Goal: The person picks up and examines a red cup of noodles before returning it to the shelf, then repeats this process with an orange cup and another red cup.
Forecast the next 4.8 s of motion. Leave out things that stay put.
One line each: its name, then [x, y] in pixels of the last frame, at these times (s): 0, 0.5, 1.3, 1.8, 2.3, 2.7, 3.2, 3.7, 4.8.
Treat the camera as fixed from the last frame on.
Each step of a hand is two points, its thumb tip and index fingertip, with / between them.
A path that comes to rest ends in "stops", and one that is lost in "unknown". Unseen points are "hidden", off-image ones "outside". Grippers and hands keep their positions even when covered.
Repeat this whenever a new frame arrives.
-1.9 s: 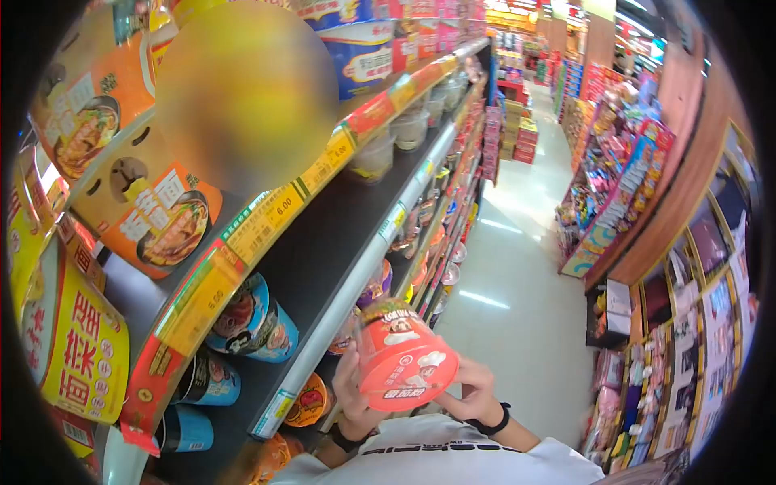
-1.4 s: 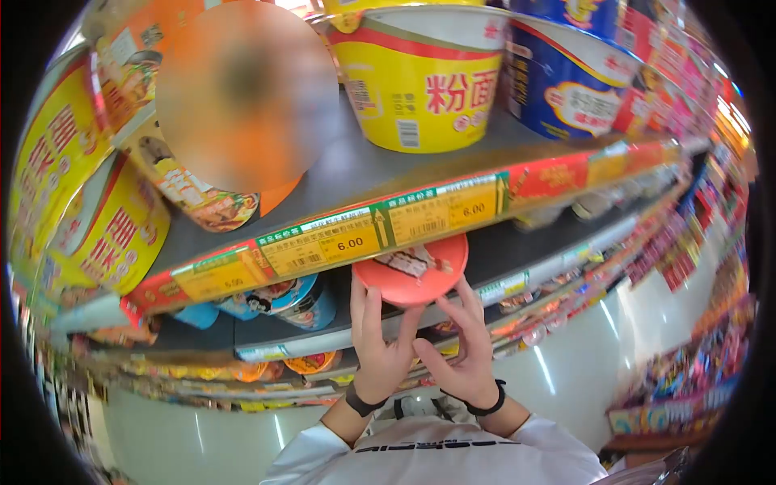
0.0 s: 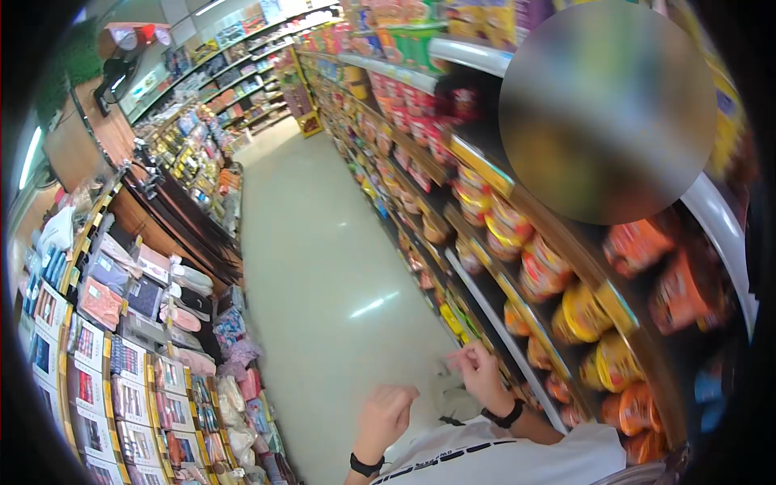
red noodle cup: hidden hidden [366, 76] [357, 77] [347, 78] [338, 79] [310, 126] [332, 261] hidden
left hand: [409, 396]/[414, 395] [322, 278]/[323, 274] [327, 146]/[330, 142] [362, 85]/[364, 78] [364, 96]/[368, 86] [349, 98]/[352, 87] [331, 130]/[352, 143] [348, 255]/[383, 293] unknown
right hand: [459, 355]/[460, 356] [357, 230]/[358, 230] [351, 151]/[352, 151] [359, 95]/[366, 93] [372, 89]/[379, 91] [322, 93]/[330, 93] [308, 141]/[322, 130] [333, 262]/[342, 295] outside

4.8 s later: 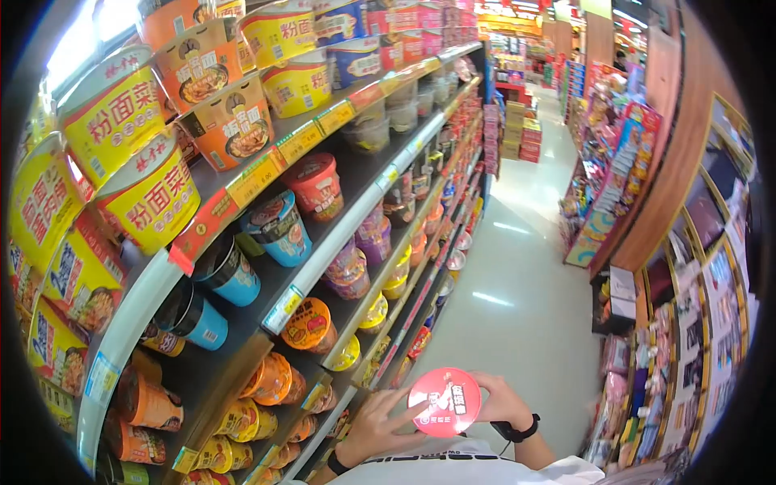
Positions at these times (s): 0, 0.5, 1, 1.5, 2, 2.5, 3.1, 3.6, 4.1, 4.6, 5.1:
red noodle cup: [444, 403] [419, 247] [389, 166] [352, 161] [345, 165] stops
left hand: [425, 432]/[430, 402] [407, 277]/[399, 244] [401, 205]/[390, 189] [393, 300]/[383, 290] [315, 468]/[300, 466] [138, 457]/[122, 455] unknown
right hand: [456, 417]/[455, 380] [432, 269]/[421, 242] [396, 172]/[389, 148] [355, 169]/[363, 149] [298, 281]/[297, 268] [175, 475]/[151, 447] unknown

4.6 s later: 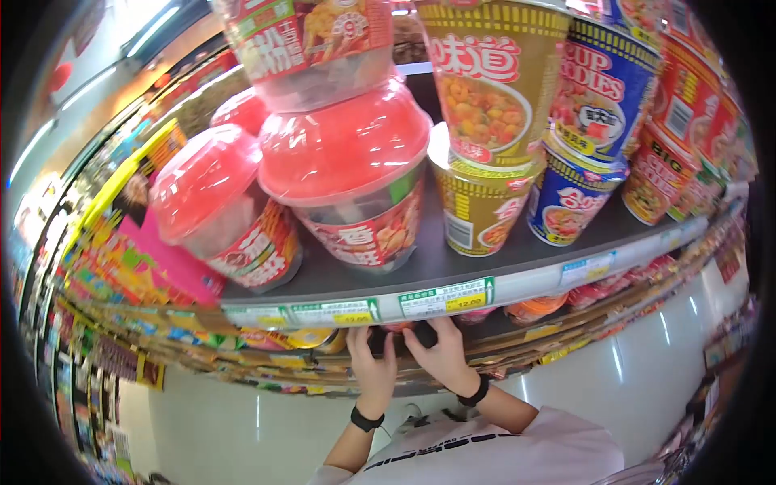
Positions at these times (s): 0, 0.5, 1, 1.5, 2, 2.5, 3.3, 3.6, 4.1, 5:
orange noodle cup: [396, 325] [403, 299] [403, 299] [403, 299] [403, 299] [403, 299] [403, 299] [403, 299] [403, 299] hidden
orange noodle cup: [720, 201] [720, 201] [720, 201] [720, 201] [720, 201] [720, 201] [719, 331] [691, 392] [595, 458] [414, 334]
left hand: [390, 335]/[366, 319] [403, 328]/[390, 312] [640, 369]/[641, 369] [692, 311]/[696, 308] [722, 259]/[725, 254] [729, 210]/[728, 196] [721, 325]/[735, 324] [700, 391]/[687, 417] [613, 447]/[607, 484] [427, 346]/[387, 322]
right hand: [410, 331]/[417, 307] [510, 401]/[514, 382] [655, 400]/[657, 399] [699, 338]/[698, 337] [720, 261]/[722, 255] [733, 216]/[730, 204] [740, 306]/[729, 299] [720, 367]/[711, 360] [635, 430]/[623, 421] [442, 357]/[447, 330]

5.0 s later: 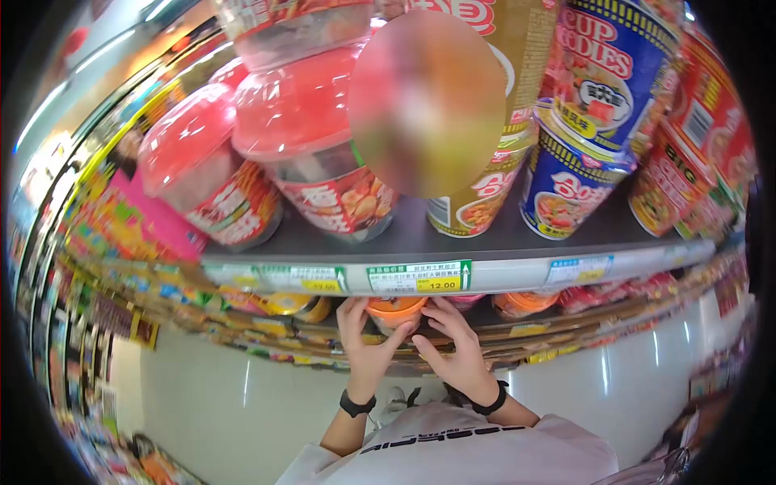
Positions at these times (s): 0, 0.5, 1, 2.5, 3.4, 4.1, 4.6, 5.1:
red noodle cup: [747, 232] [747, 232] [747, 232] [747, 232] [747, 232] hidden [747, 284] [735, 250]
orange noodle cup: [395, 313] [390, 294] hidden hidden hidden hidden hidden hidden
left hand: [406, 327]/[367, 296] [394, 310]/[360, 285] [612, 393]/[613, 395] [724, 340]/[722, 332] unknown
right hand: [418, 340]/[427, 314] [485, 386]/[493, 372] [625, 415]/[630, 405] [720, 352]/[719, 351] [746, 253]/[748, 245] unknown

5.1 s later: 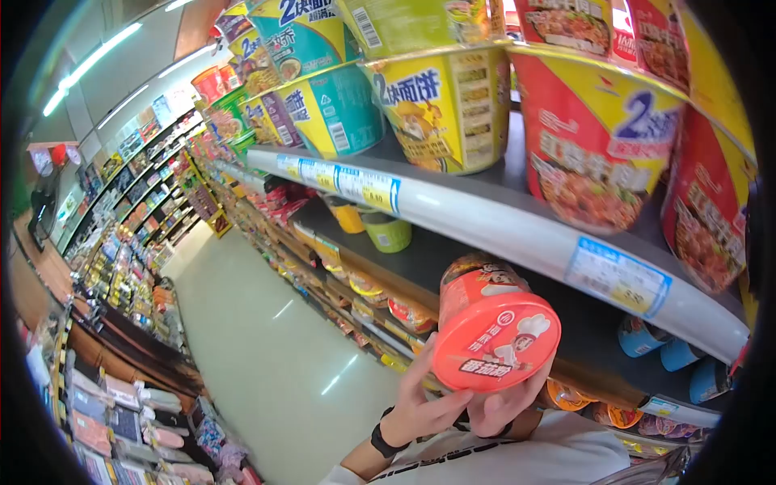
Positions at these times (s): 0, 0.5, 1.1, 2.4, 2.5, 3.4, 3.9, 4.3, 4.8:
red noodle cup: [492, 325] [453, 261] [436, 249] stops
red noodle cup: hidden hidden hidden hidden hidden hidden outside [557, 355] [530, 284]
left hand: [467, 392]/[474, 389] [429, 304]/[422, 264] [426, 389]/[440, 377] unknown
right hand: [494, 401]/[547, 335] [419, 294]/[492, 271] [454, 431]/[471, 425] unknown

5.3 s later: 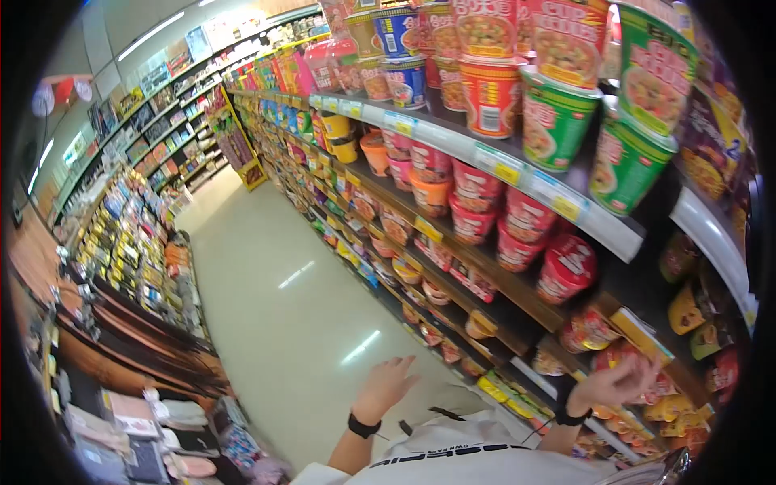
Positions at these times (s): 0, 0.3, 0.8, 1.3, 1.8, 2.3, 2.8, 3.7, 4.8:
orange noodle cup: [375, 153] [375, 153] [375, 153] [361, 158] [349, 196] [435, 368] outside hidden hidden
left hand: [419, 377]/[414, 358] [393, 275]/[392, 259] [356, 160]/[353, 148] [348, 178]/[343, 153] [370, 229]/[371, 190] [413, 388]/[472, 387] outside unknown
right hand: [636, 359]/[645, 359] [405, 258]/[409, 242] [354, 180]/[371, 160] [365, 174]/[385, 168] [330, 210]/[357, 190] [410, 411]/[457, 412] outside unknown

